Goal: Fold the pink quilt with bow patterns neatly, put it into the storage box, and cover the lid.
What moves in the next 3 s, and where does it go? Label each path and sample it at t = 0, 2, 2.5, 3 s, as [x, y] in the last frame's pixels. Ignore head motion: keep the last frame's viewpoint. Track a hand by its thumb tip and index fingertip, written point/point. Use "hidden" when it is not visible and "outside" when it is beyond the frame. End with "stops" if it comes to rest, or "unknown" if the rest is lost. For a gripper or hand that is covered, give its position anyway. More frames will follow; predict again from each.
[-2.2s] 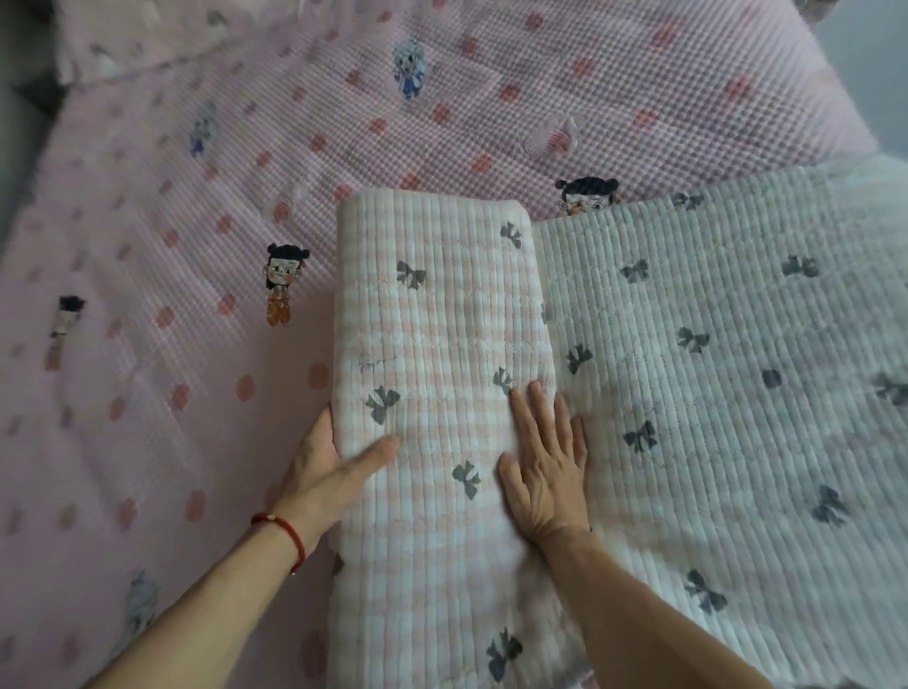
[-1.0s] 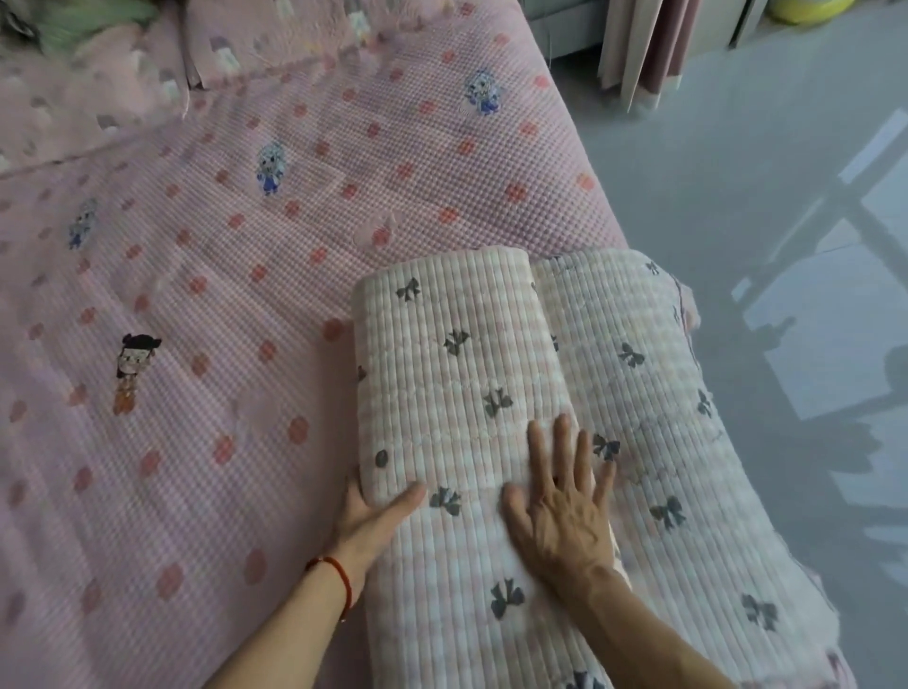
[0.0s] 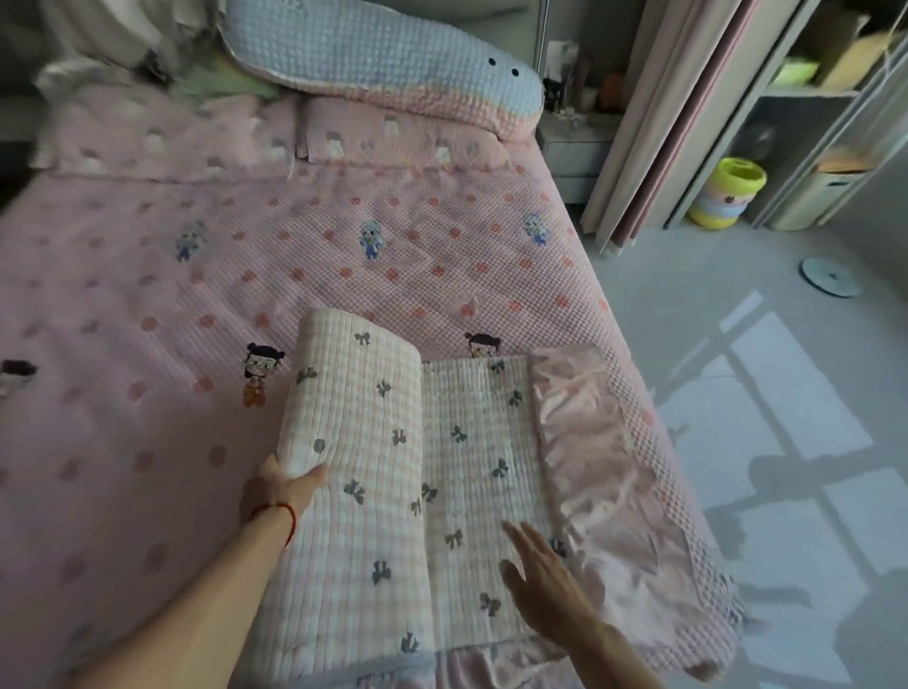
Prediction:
pink quilt with bow patterns: [447, 504] [389, 448] [390, 442] [392, 436]
left hand: [340, 462]/[298, 464] [401, 443]/[374, 424] unknown
right hand: [491, 552]/[502, 517] [453, 372]/[473, 342] unknown

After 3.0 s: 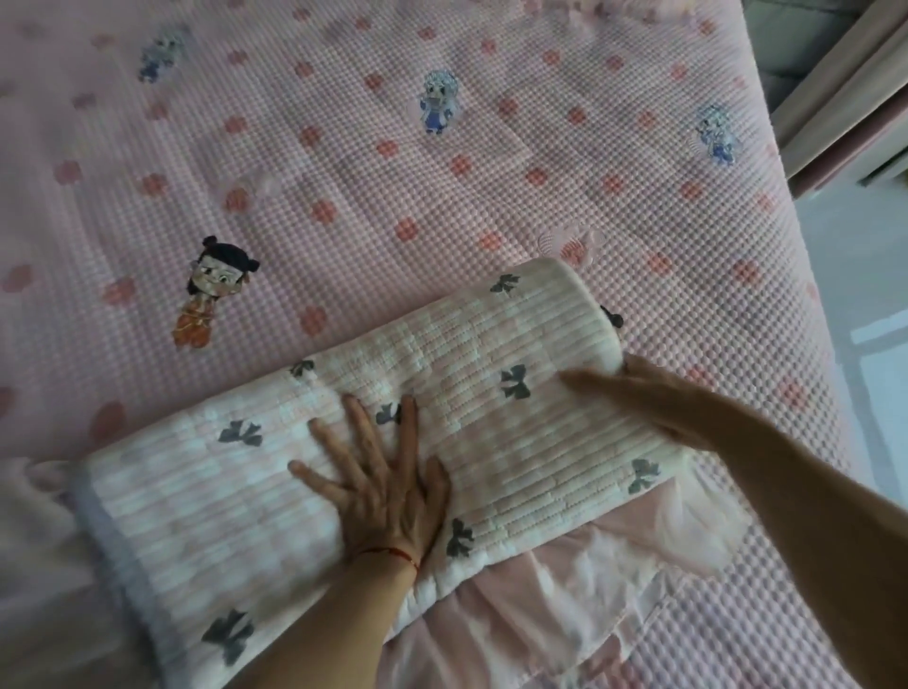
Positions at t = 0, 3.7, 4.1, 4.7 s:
pink quilt with bow patterns: [397, 476] hidden [178, 592] outside

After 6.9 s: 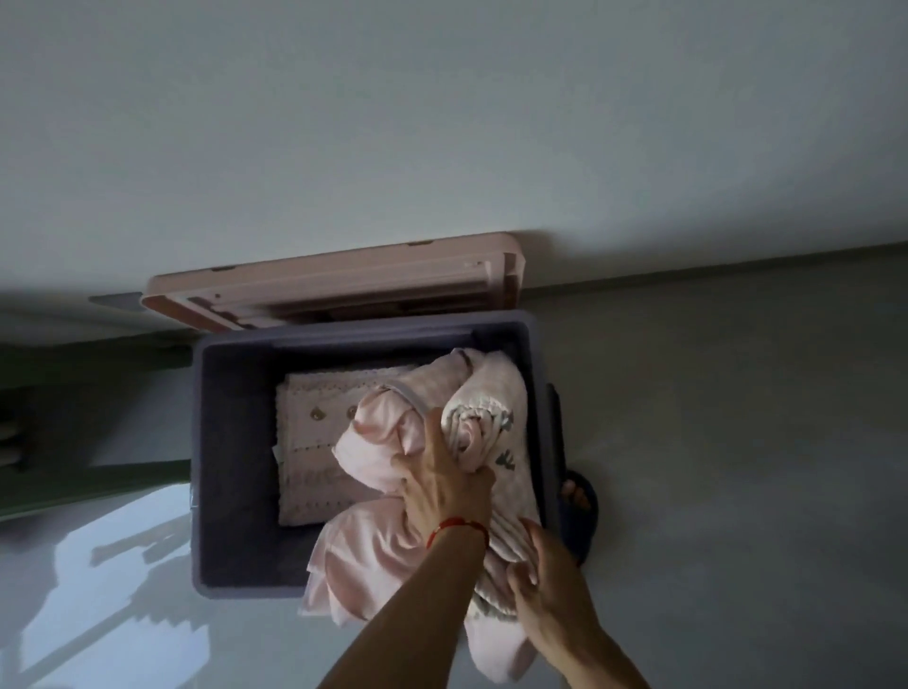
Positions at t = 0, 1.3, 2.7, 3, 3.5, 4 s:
pink quilt with bow patterns: [440, 483] [465, 460] [482, 466] [482, 466] [482, 466] hidden
pink storage box lid: [338, 291] [338, 291] [355, 287] [335, 300] [293, 373] [374, 455]
left hand: [479, 476]/[447, 417] [442, 504]/[397, 429] [194, 303]/[163, 284] [131, 302]/[131, 306] [20, 412]/outside [217, 571]/[200, 543]
right hand: [526, 555]/[512, 520] [481, 514]/[463, 441] [467, 264]/[515, 246] [475, 268]/[512, 258] [549, 380]/[598, 370] [522, 568]/[558, 543]

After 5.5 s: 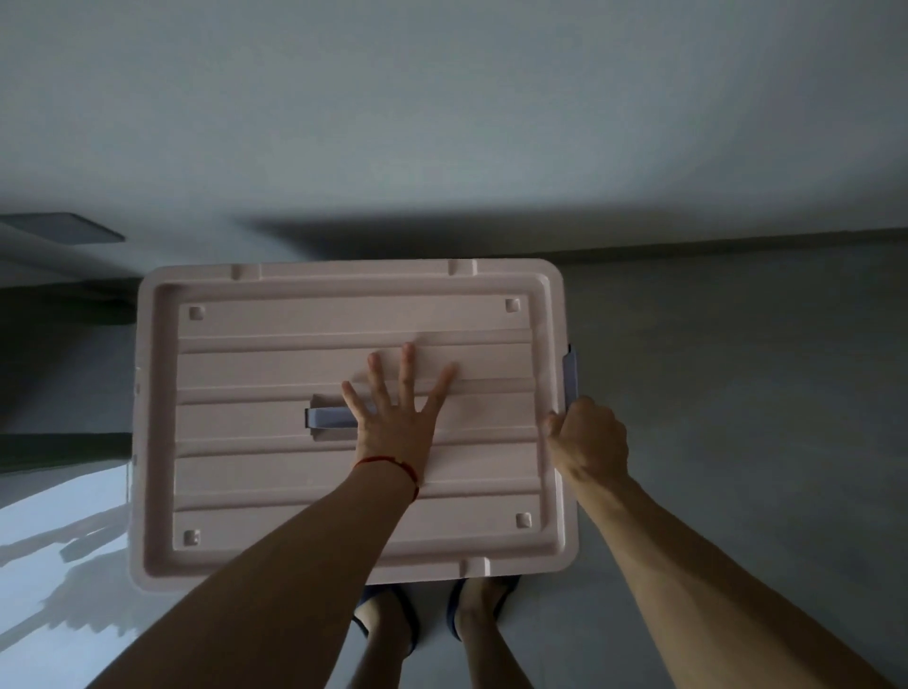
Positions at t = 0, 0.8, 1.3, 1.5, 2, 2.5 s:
pink storage box lid: [352, 419] [363, 395] [367, 386] [364, 390] stops
left hand: [404, 454]/[439, 359] [337, 402]/[322, 346] [167, 455]/[162, 443] [173, 460]/[141, 437] [172, 425]/[160, 433] [168, 438]/[153, 442]
right hand: [563, 408]/[577, 423] [452, 402]/[460, 328] [333, 453]/[306, 368] [333, 458]/[306, 374] [337, 457]/[309, 372] [341, 455]/[311, 376]

